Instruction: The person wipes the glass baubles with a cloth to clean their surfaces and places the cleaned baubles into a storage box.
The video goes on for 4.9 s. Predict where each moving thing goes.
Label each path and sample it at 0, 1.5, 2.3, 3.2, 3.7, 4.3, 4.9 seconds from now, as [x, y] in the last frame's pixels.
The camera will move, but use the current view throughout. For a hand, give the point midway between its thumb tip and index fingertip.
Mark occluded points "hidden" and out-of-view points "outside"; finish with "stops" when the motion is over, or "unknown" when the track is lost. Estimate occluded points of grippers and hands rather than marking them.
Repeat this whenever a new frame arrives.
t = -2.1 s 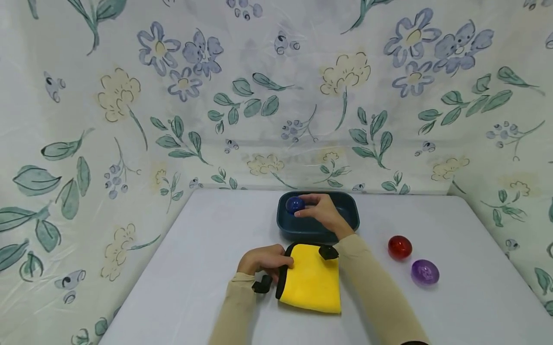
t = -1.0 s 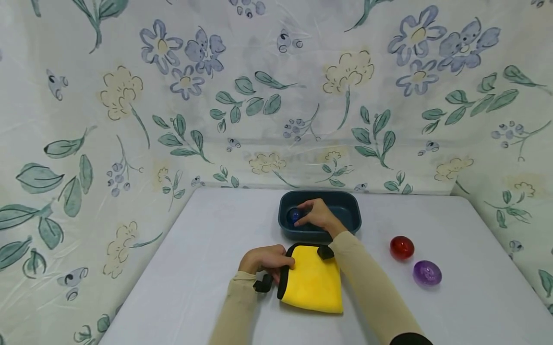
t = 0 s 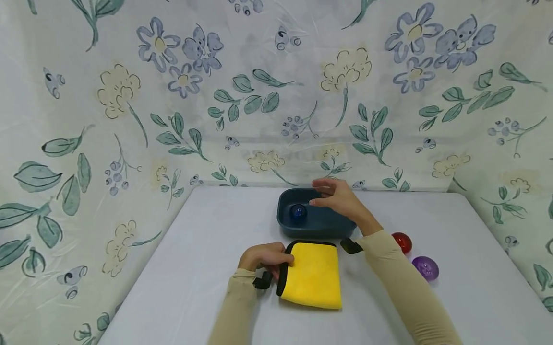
red glass bauble: [401, 243] [401, 243] [400, 243] [395, 244] [381, 235] [354, 222] [330, 217]
yellow cloth with black edge: [311, 275] [311, 274] [311, 274] [314, 271] [310, 257] [311, 234] [310, 225]
left hand: [276, 265] [277, 263] [276, 263] [288, 259] [289, 245] [284, 224] [283, 216]
right hand: [298, 192] [386, 237] [385, 241] [380, 243] [367, 232] [342, 219] [320, 214]

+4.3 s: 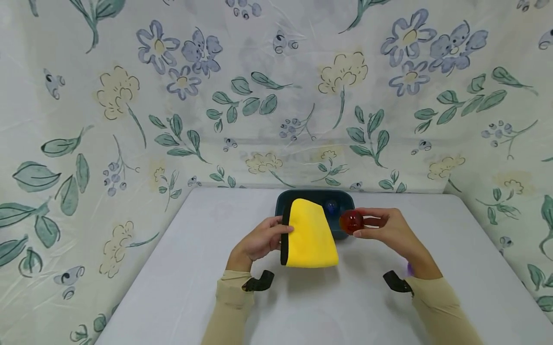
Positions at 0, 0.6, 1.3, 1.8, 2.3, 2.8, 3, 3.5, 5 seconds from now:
red glass bauble: [351, 222] [327, 217] [319, 222] [318, 220] [321, 219] [322, 224] [321, 225] [320, 228] [317, 219]
right hand: [340, 220] [317, 215] [308, 220] [307, 218] [309, 217] [309, 221] [307, 223] [308, 225] [306, 217]

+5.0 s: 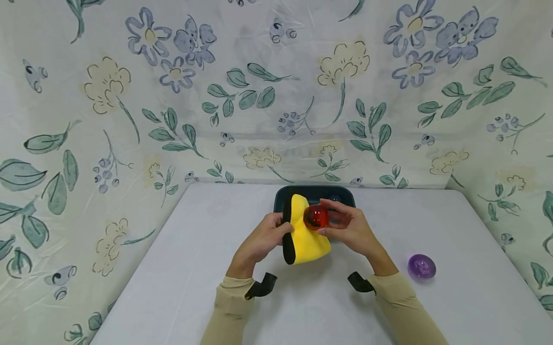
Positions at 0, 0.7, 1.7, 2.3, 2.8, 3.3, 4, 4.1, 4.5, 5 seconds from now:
red glass bauble: [315, 218] [317, 220] [317, 229] [315, 224] [317, 219] [321, 221] [322, 224] [322, 226] [319, 228] [317, 227]
right hand: [305, 215] [304, 220] [302, 228] [301, 224] [304, 219] [307, 221] [306, 224] stops

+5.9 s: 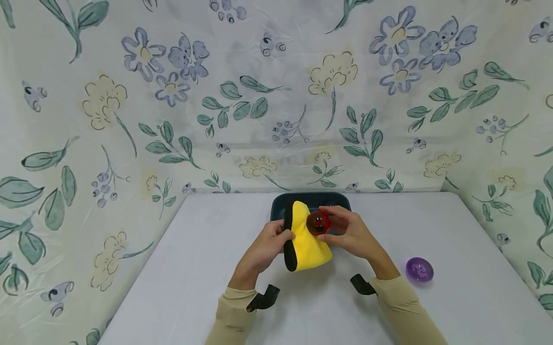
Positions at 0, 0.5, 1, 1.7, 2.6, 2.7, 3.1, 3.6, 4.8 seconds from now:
red glass bauble: [318, 223] [321, 226] [320, 230] [314, 236] [316, 225] [317, 225] [319, 223] [321, 226] [316, 237]
yellow cloth with black edge: [305, 238] [303, 237] [299, 233] [295, 229] [305, 237] [305, 238] [306, 238] [304, 238] [296, 230]
left hand: [284, 228] [283, 227] [278, 222] [276, 220] [284, 226] [284, 227] [285, 227] [285, 225] [278, 220]
right hand: [304, 222] [304, 227] [304, 231] [300, 235] [303, 226] [303, 225] [305, 223] [306, 226] [303, 236]

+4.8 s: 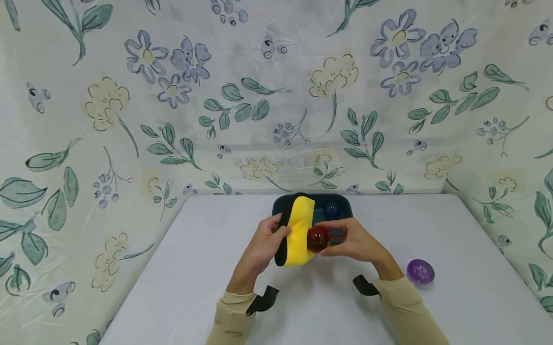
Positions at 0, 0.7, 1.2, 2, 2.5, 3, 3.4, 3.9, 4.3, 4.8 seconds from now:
red glass bauble: [317, 239] [314, 237] [316, 227] [321, 229] [321, 235] [320, 237] [317, 237] [317, 229] stops
yellow cloth with black edge: [296, 231] [299, 236] [304, 237] [303, 238] [301, 235] [300, 235] [300, 236] stops
right hand: [304, 238] [302, 234] [305, 226] [306, 228] [305, 233] [305, 237] [303, 235] [303, 228] stops

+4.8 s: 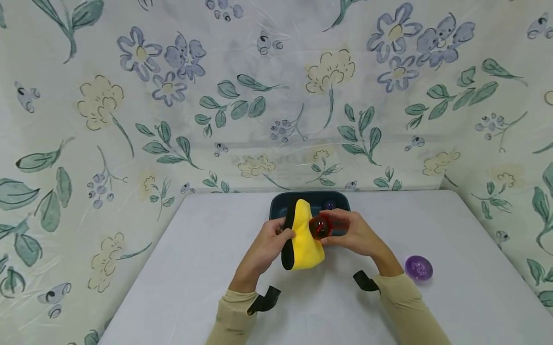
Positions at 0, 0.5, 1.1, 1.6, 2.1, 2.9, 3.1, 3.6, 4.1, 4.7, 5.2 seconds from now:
red glass bauble: [320, 227] [320, 234] [314, 237] [313, 226] [316, 222] [320, 226] [320, 226] [319, 230] [315, 228] [317, 222] [321, 225]
right hand: [305, 226] [306, 233] [301, 236] [300, 225] [302, 222] [305, 226] [306, 225] [307, 229] [303, 227] [304, 221] [307, 225]

